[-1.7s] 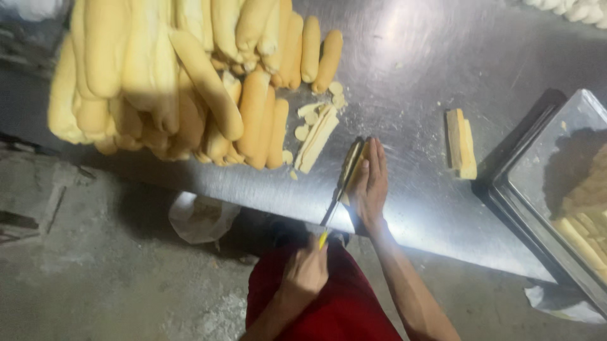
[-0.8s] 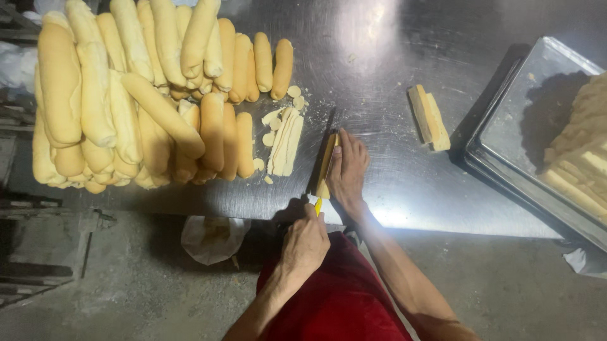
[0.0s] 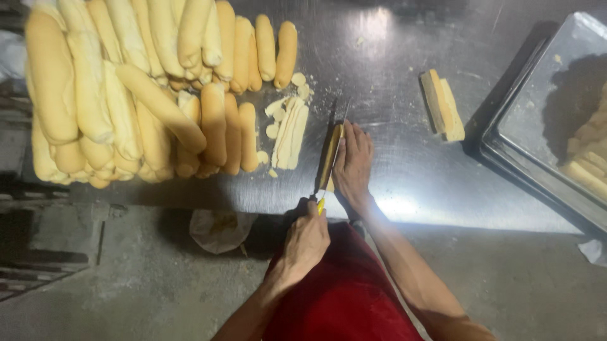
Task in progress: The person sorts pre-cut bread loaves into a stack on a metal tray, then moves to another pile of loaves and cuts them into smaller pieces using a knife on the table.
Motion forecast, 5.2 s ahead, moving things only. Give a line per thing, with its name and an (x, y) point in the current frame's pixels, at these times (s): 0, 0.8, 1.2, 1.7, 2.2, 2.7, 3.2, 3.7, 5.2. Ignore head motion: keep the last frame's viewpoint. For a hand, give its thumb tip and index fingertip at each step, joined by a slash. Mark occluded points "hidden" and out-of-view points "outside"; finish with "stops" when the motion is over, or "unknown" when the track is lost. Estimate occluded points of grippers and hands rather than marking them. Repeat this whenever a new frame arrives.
yellow-handled knife: (329, 172) (324, 168) (313, 184) (315, 190) (309, 200) (262, 221) (254, 194) (266, 208) (280, 227)
trimmed bread piece: (332, 156) (328, 154) (331, 149) (340, 148) (349, 147) (357, 146) (384, 120) (396, 116) (441, 111)
pale golden bread loaf: (193, 26) (193, 26) (193, 26) (193, 26) (193, 26) (193, 26) (193, 26) (193, 26) (237, 28)
golden bread loaf: (162, 107) (162, 107) (162, 107) (162, 107) (162, 107) (162, 107) (162, 107) (162, 107) (255, 4)
left hand: (320, 221)/(313, 219) (316, 209)/(309, 212) (309, 211)/(301, 210) (313, 203)/(307, 205) (303, 236)/(288, 225) (263, 272)/(259, 269) (260, 249)/(256, 249) (279, 258)/(272, 256) (271, 279)/(260, 271)
right hand: (343, 139)/(346, 121) (341, 137)/(348, 118) (341, 137)/(351, 118) (326, 145)/(342, 116) (326, 139)/(338, 112) (372, 142)/(393, 120) (369, 136)/(382, 125) (386, 137)/(400, 111) (248, 42)/(258, 29)

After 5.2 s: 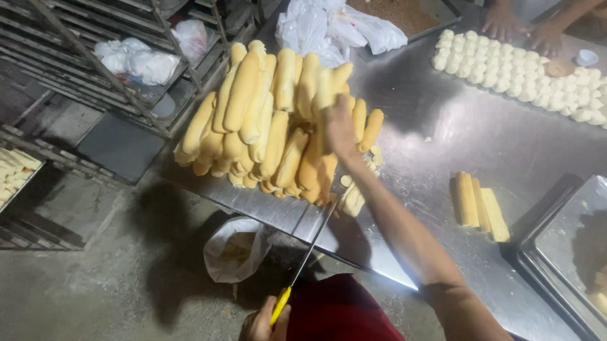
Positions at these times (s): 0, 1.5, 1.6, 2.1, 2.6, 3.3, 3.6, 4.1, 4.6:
yellow-handled knife: (304, 260) (334, 241) (334, 237) (336, 244) (343, 227) (354, 235) (369, 211) (354, 238) (345, 236)
pale golden bread loaf: (323, 93) (395, 197) (399, 196) (397, 220) (390, 216) (389, 212) (389, 210) (391, 209) (407, 204)
golden bread loaf: (340, 81) (411, 183) (414, 183) (404, 206) (395, 201) (393, 198) (393, 196) (395, 195) (424, 216)
left hand: (286, 310)/(277, 300) (320, 279)/(315, 273) (321, 277)/(315, 274) (334, 268)/(327, 271) (335, 262)/(327, 268) (338, 268)/(330, 261) (353, 244)/(348, 243) (338, 270)/(324, 260) (335, 266)/(324, 268)
right hand: (328, 103)/(334, 96) (406, 187)/(419, 183) (390, 192)/(419, 180) (420, 196)/(424, 172) (379, 226)/(398, 189) (380, 215)/(397, 186) (381, 216)/(399, 188) (383, 215)/(399, 185) (416, 214)/(433, 185)

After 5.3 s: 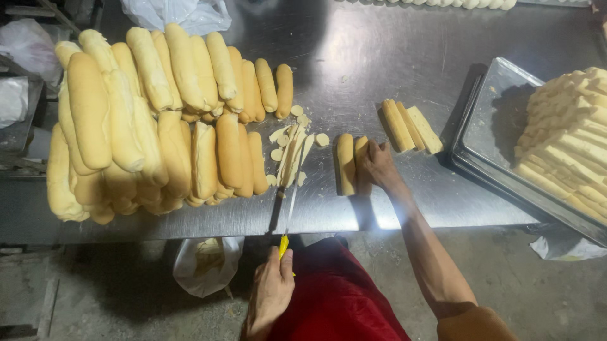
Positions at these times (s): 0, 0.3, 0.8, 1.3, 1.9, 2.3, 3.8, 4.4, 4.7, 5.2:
yellow-handled knife: (291, 208) (292, 208) (305, 204) (316, 187) (316, 185) (316, 195) (282, 209) (312, 193) (312, 190) (311, 217)
pale golden bread loaf: (345, 164) (345, 164) (335, 181) (337, 182) (334, 182) (334, 180) (338, 170) (319, 186) (314, 177) (316, 178)
golden bread loaf: (362, 164) (361, 161) (334, 166) (335, 166) (333, 167) (334, 166) (354, 156) (359, 165) stops
left hand: (287, 251)/(286, 261) (290, 250)/(284, 254) (301, 241)/(294, 246) (311, 220)/(306, 224) (309, 225)/(303, 225) (305, 238)/(301, 236) (280, 255)/(278, 261) (309, 226)/(303, 226) (309, 237)/(300, 228) (311, 249)/(298, 241)
right hand: (363, 155)/(365, 148) (334, 154)/(363, 138) (331, 203)/(336, 151) (329, 192)/(344, 153) (329, 190)/(343, 152) (330, 189)/(345, 153) (347, 189)/(348, 169) (323, 171)/(329, 147) (322, 166)/(324, 144) (323, 164)/(326, 143)

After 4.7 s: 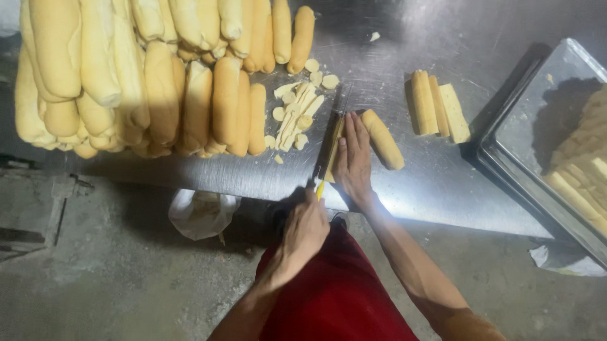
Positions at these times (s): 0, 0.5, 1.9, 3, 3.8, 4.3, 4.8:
yellow-handled knife: (329, 164) (324, 191) (314, 181) (323, 182) (308, 172) (330, 162) (325, 169)
pale golden bread loaf: (336, 150) (338, 152) (340, 162) (337, 150) (344, 155) (330, 153) (329, 154)
left hand: (318, 211)/(310, 201) (318, 223)/(306, 213) (311, 213)/(303, 207) (315, 221)/(306, 209) (300, 216)/(294, 214) (317, 209)/(310, 205) (315, 211)/(306, 207)
right hand: (345, 140)/(351, 117) (346, 138)/(353, 116) (338, 146)/(362, 126) (347, 140)/(355, 117) (367, 140)/(374, 117) (345, 134)/(347, 117) (343, 135)/(347, 120)

